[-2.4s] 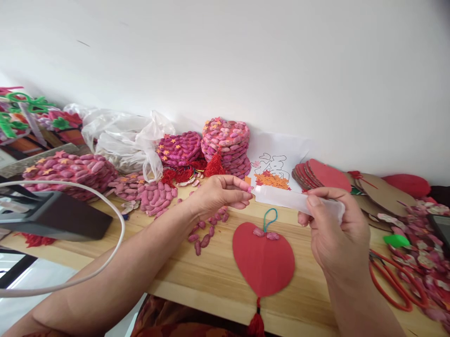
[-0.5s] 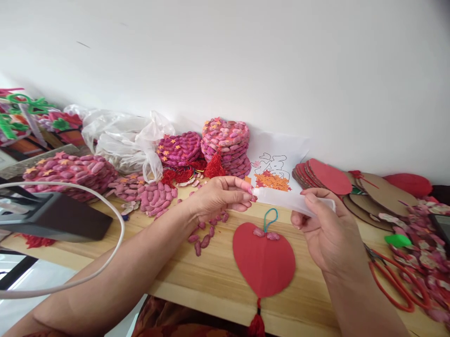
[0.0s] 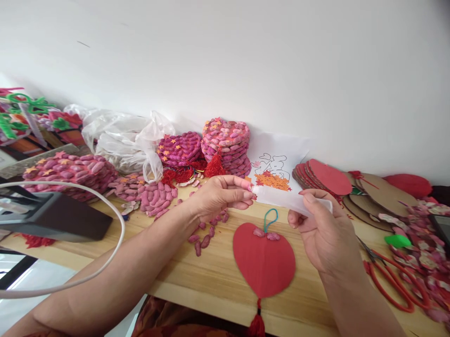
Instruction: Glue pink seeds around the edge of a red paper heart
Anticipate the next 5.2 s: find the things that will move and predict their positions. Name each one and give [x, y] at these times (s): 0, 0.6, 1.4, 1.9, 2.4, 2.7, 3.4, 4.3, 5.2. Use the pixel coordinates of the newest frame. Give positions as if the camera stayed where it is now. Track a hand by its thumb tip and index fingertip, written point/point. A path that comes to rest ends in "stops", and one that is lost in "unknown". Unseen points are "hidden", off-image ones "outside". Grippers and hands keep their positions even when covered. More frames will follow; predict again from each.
left hand: [256, 196]/[250, 188] [255, 197]/[246, 188] [255, 206]/[248, 195] [255, 205]/[249, 195] [257, 206]/[250, 197] [256, 207]/[250, 198] [256, 199]/[246, 188] stops
right hand: [303, 193]/[304, 197] [309, 194]/[312, 195] [308, 195]/[309, 196] [308, 196]/[309, 197] [307, 197]/[309, 197] [307, 196]/[309, 197] [302, 201]/[306, 201] [302, 201]/[306, 201] [314, 192]/[311, 196]

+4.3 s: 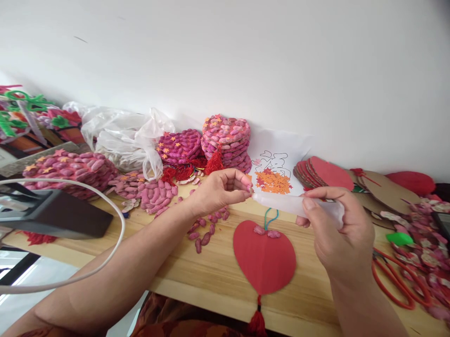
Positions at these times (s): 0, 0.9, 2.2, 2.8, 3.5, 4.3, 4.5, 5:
translucent white glue bottle: [298, 205] [301, 198] [298, 196] [297, 196] [299, 197] [296, 197] [294, 197] [301, 199]
pink peanut-shaped seed: [250, 189] [250, 190] [250, 222] stops
left hand: [256, 197]/[248, 188] [253, 198]/[248, 187] [244, 221]/[252, 225] [245, 219]/[251, 224] [244, 219]/[254, 222] [245, 219]/[255, 227] stops
right hand: [304, 198]/[308, 198] [315, 189]/[313, 193] [310, 189]/[306, 197] [309, 190]/[311, 199] [311, 190]/[313, 199] [308, 190]/[307, 197] stops

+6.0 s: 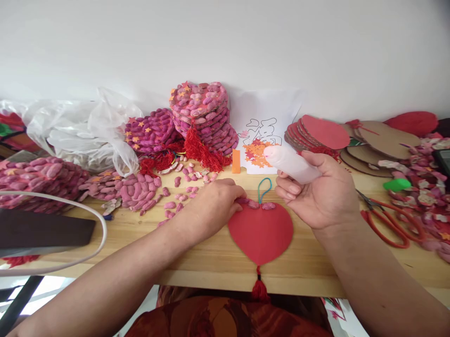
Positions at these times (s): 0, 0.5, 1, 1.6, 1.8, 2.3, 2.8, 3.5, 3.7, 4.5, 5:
left hand: [236, 203]/[246, 201] [239, 202]/[247, 206] [241, 210]/[244, 210] [238, 210]/[241, 213] [239, 211]/[241, 213] [232, 201]/[248, 189] [235, 206]/[255, 193] [240, 211]/[250, 208] [242, 212]/[251, 208] [240, 198]/[259, 191] [240, 199]/[257, 198]
right hand: [301, 153]/[301, 162] [301, 153]/[302, 162] [300, 153]/[301, 163] [296, 156]/[297, 163] [296, 156]/[295, 163] [297, 154]/[294, 163] [295, 158]/[298, 164] [291, 161]/[295, 167] [294, 161]/[296, 166] [298, 157]/[296, 160] [295, 158]/[295, 163]

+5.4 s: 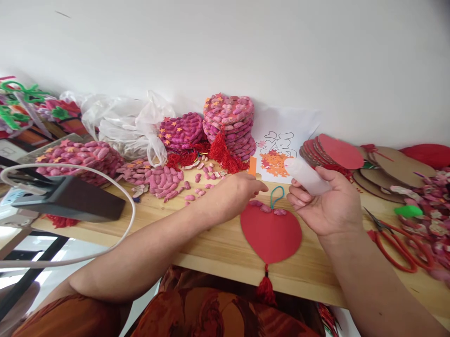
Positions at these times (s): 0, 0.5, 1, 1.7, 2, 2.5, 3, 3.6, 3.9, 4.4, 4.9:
left hand: [255, 193]/[266, 193] [262, 198]/[262, 206] [262, 199]/[261, 207] [255, 175]/[244, 183] [212, 184]/[222, 183] [197, 211]/[204, 204] [197, 207]/[207, 202] [205, 209]/[210, 211] [259, 281]/[272, 272] [244, 271]/[246, 275] [231, 248]/[226, 252]

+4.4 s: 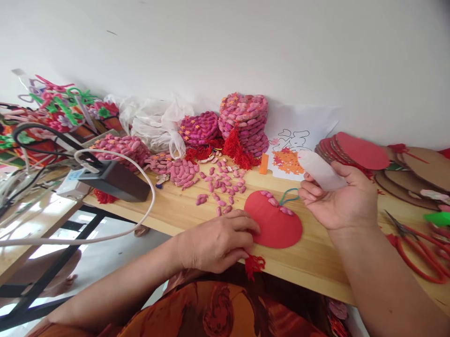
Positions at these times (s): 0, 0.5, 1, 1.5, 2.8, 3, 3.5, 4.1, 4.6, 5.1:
pink peanut-shaped seed: hidden hidden [231, 191] [233, 196] [296, 240] [298, 240] [300, 245] hidden hidden hidden
left hand: [250, 254]/[252, 258] [239, 232]/[234, 235] [227, 191]/[238, 193] [229, 195]/[239, 193] [290, 236]/[293, 236] [293, 235]/[294, 237] [298, 242]/[307, 247] [299, 240]/[301, 247] [298, 236]/[304, 242] [299, 238]/[297, 242]
right hand: [329, 166]/[325, 167] [328, 168]/[327, 168] [330, 167]/[328, 167] [333, 164]/[327, 168] [337, 162]/[331, 168] stops

